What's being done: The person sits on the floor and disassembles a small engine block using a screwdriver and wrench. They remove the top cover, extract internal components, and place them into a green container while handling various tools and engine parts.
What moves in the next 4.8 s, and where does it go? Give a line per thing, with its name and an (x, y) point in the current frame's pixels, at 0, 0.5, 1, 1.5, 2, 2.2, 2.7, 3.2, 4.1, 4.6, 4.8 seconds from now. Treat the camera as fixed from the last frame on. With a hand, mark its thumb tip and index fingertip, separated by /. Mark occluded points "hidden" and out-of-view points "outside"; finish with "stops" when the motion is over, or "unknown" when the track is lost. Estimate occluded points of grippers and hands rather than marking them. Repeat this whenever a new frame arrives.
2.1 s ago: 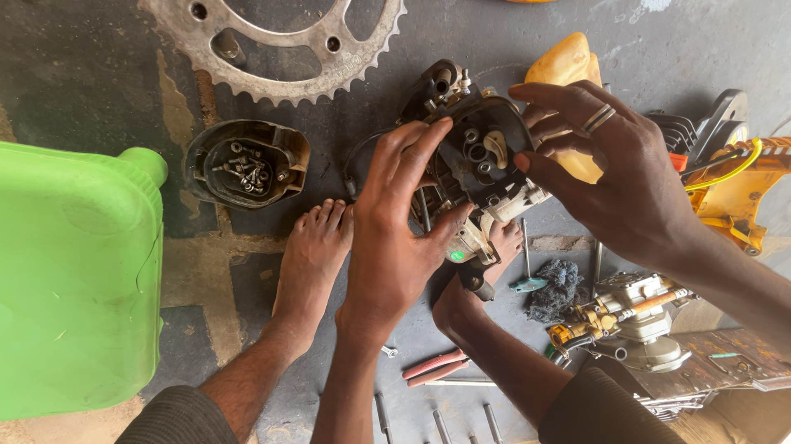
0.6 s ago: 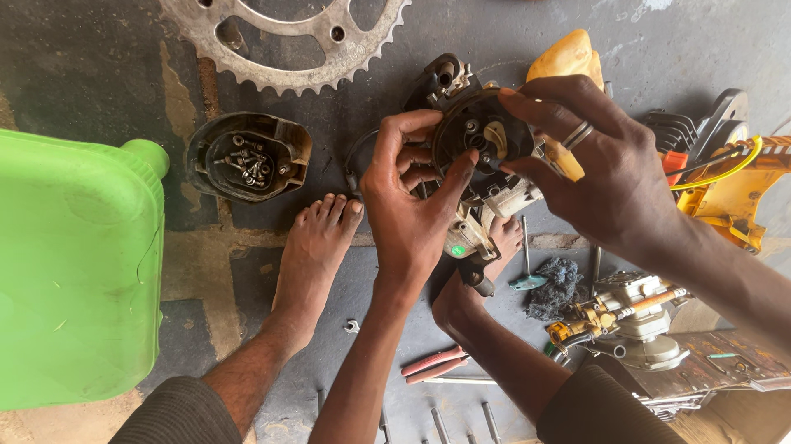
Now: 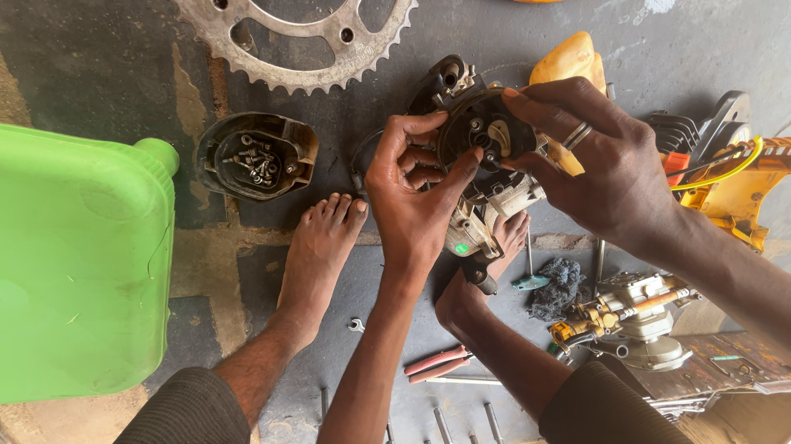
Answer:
black plastic air filter housing: (486, 134) (486, 133) (527, 136) (650, 86) (610, 122) (607, 121) (593, 128) (537, 215) (499, 241) (520, 213) (520, 211)
left hand: (480, 156)/(449, 120) (476, 153)/(443, 117) (475, 158)/(462, 111) (492, 177)/(486, 145) (482, 161)/(488, 150) (474, 145)/(468, 122) (459, 127)/(471, 113) (460, 136)/(468, 118) (500, 174)/(468, 100) (490, 156)/(469, 100) (490, 159)/(469, 105)
right hand: (510, 166)/(506, 95) (509, 158)/(506, 94) (569, 155)/(586, 77) (658, 120)/(689, 52) (626, 150)/(653, 66) (622, 151)/(647, 68) (610, 155)/(629, 78) (556, 214)/(538, 177) (512, 234)/(488, 212) (536, 209)/(521, 178) (531, 210)/(519, 172)

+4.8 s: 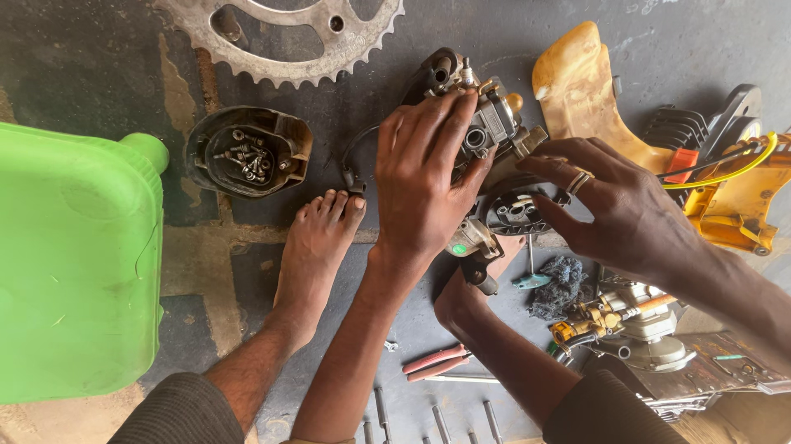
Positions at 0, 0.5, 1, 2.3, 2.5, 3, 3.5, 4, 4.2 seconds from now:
black plastic air filter housing: (522, 207) (517, 206) (540, 223) (509, 207) stops
metal carburetor with amber primer bulb: (486, 125) (493, 130) (488, 143) (433, 147) (435, 150) (434, 158) (432, 165) (423, 161) (428, 157)
left hand: (491, 152)/(469, 96) (495, 162)/(481, 108) (489, 177)/(475, 130) (466, 131)/(470, 106) (464, 135)/(474, 110) (457, 141)/(470, 117) (450, 131)/(462, 116) (461, 130)/(462, 113) (450, 129)/(458, 121)
right hand: (533, 206)/(520, 166) (533, 208)/(519, 179) (552, 212)/(531, 185) (480, 170)/(482, 157) (485, 181)/(482, 157) (482, 171)/(491, 169) (481, 137)/(484, 73) (473, 133)/(475, 87) (472, 133)/(475, 89)

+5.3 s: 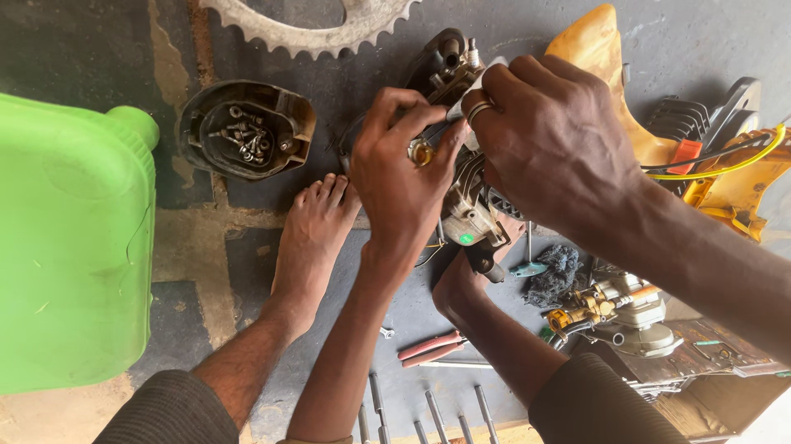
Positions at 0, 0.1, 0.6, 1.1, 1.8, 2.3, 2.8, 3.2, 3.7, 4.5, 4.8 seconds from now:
black plastic air filter housing: (504, 201) (504, 201) (504, 201) (504, 201) (526, 186) stops
metal carburetor with amber primer bulb: (421, 148) (422, 149) (417, 142) (383, 143) (443, 146) (501, 154) (505, 135) (507, 123) (498, 115) (501, 124) (494, 118)
left hand: (465, 127)/(441, 112) (463, 124)/(441, 109) (455, 110)/(436, 97) (383, 131)/(379, 95) (486, 186)/(456, 86) (490, 184)/(498, 120) (508, 156)/(499, 104) (517, 147)/(498, 98) (513, 142)/(482, 90) (487, 167)/(477, 104) (483, 160)/(469, 100)
right hand: (485, 138)/(482, 112) (484, 138)/(485, 116) (483, 107)/(495, 104) (567, 121)/(564, 95) (528, 183)/(531, 139) (531, 185)/(538, 135) (530, 184)/(534, 139) (529, 184)/(532, 139) (529, 186)/(530, 145) stops

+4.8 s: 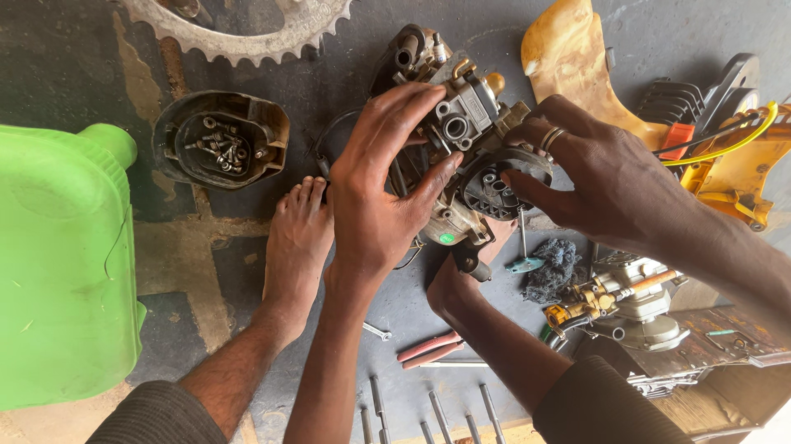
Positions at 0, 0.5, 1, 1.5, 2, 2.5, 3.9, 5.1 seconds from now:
black plastic air filter housing: (507, 183) (506, 183) (505, 181) (510, 179) (516, 175) (505, 177) (489, 185) (489, 185)
metal carburetor with amber primer bulb: (463, 115) (465, 112) (480, 108) (487, 102) (492, 100) (485, 104) (476, 108) (478, 106)
left hand: (459, 158)/(436, 98) (457, 152)/(429, 86) (485, 146)/(446, 80) (430, 106)/(441, 75) (518, 144)/(475, 70) (493, 144)/(458, 82) (490, 170)/(430, 78) (475, 139)/(439, 89)
right hand: (512, 183)/(511, 140) (512, 182)/(512, 138) (519, 181)/(516, 138) (536, 170)/(533, 130) (537, 170)/(539, 128) (525, 176)/(522, 136) (503, 118)/(489, 55) (501, 117)/(488, 52)

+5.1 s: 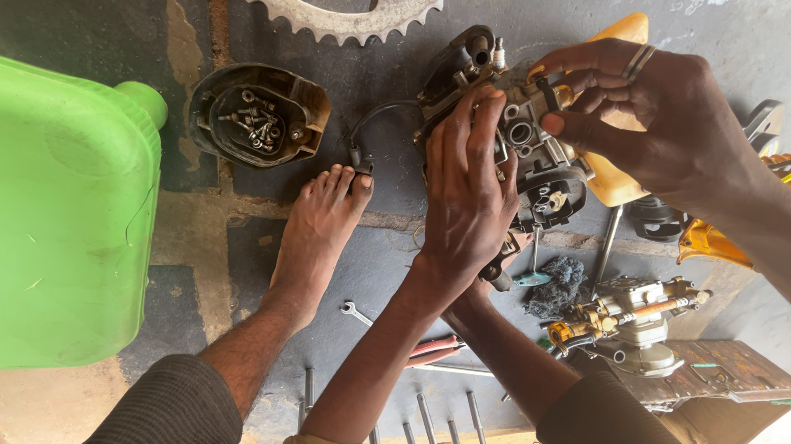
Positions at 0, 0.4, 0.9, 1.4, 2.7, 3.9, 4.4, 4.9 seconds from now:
metal carburetor with amber primer bulb: (528, 120) (527, 120) (528, 119) (525, 99) (523, 122) (511, 115) stops
left hand: (513, 151)/(494, 98) (510, 147)/(491, 102) (512, 146)/(488, 101) (511, 151)/(487, 103) (512, 157)/(487, 97) (504, 158)/(477, 96) (504, 148)/(501, 105) (475, 114)/(512, 100)
right hand: (549, 134)/(546, 68) (581, 110)/(607, 57) (560, 151)/(551, 123) (520, 158)/(509, 132) (591, 119)/(586, 101) (531, 119)/(537, 64) (537, 128)/(545, 77) (509, 172)/(510, 146)

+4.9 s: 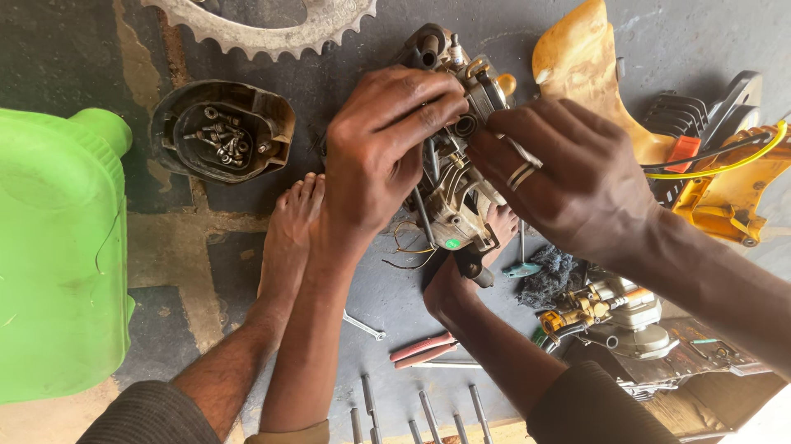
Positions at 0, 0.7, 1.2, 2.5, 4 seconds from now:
left hand: (437, 108)/(470, 91) (448, 119)/(467, 96) (439, 129)/(465, 100) (443, 115)/(471, 96) (417, 136)/(421, 121)
right hand: (476, 164)/(472, 139) (491, 158)/(479, 137) (473, 160)/(487, 151) (478, 158)/(488, 146) (519, 60)/(501, 74)

